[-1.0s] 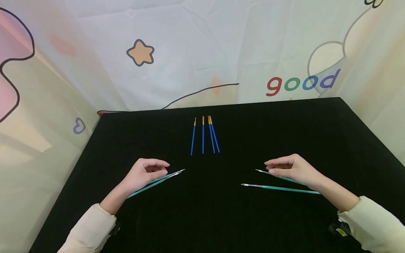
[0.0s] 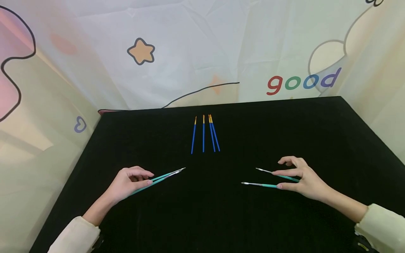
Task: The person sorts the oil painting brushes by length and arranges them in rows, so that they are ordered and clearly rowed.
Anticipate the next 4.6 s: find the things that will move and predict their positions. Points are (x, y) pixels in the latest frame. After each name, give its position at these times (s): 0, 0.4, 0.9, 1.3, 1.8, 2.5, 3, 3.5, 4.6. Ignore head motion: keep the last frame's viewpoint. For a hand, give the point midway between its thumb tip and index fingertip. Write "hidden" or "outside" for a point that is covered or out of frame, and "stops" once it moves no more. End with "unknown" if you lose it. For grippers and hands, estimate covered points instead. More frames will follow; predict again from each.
long teal paintbrush: (153, 183) (153, 183) (153, 183) (153, 183) (153, 183) (153, 185) (154, 184) (155, 182) (175, 181)
long teal paintbrush: (281, 187) (281, 187) (281, 187) (281, 187) (281, 187) (280, 186) (280, 184) (280, 184) (266, 179)
left hand: (158, 176) (153, 179) (151, 182) (148, 186) (147, 187) (147, 186) (149, 184) (149, 183) (170, 183)
right hand: (273, 177) (275, 183) (277, 184) (278, 184) (278, 184) (278, 183) (279, 182) (278, 183) (267, 179)

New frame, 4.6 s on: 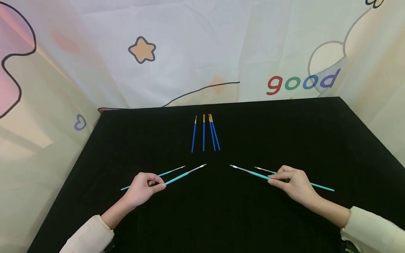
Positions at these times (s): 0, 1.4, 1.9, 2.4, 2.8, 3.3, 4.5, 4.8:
long teal paintbrush: (175, 179) (186, 182) (188, 183) (192, 186) (199, 187) (203, 187) (209, 191) (209, 191)
long teal paintbrush: (266, 178) (252, 176) (246, 179) (239, 183) (232, 185) (228, 186) (218, 191) (218, 191)
left hand: (170, 182) (185, 184) (189, 185) (194, 188) (201, 189) (206, 190) (208, 190) (202, 184)
right hand: (266, 178) (249, 174) (242, 177) (235, 179) (231, 181) (227, 182) (230, 179) (235, 175)

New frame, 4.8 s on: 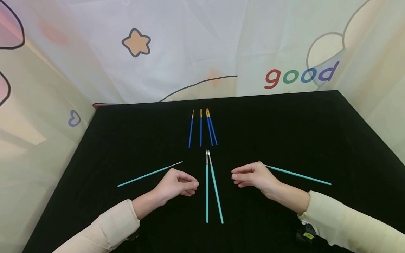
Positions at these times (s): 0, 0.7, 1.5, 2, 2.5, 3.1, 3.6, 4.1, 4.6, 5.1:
left hand: (200, 180) (187, 175) (169, 174) (159, 170) stops
right hand: (233, 171) (246, 168) (267, 165) (277, 162) (279, 163) (279, 167) stops

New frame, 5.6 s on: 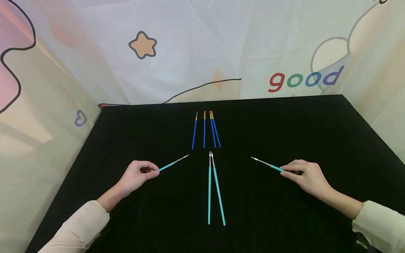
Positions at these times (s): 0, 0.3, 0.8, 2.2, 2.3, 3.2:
long teal fine-tipped paintbrush: (159, 170) (165, 171) (171, 173) (189, 186) (189, 186) (194, 186)
long teal paintbrush: (287, 173) (283, 171) (276, 171) (250, 181) (247, 182) (233, 185)
left hand: (164, 170) (170, 170) (176, 171) (194, 179) (195, 179) (198, 178)
right hand: (278, 169) (274, 168) (267, 167) (243, 171) (242, 171) (231, 173)

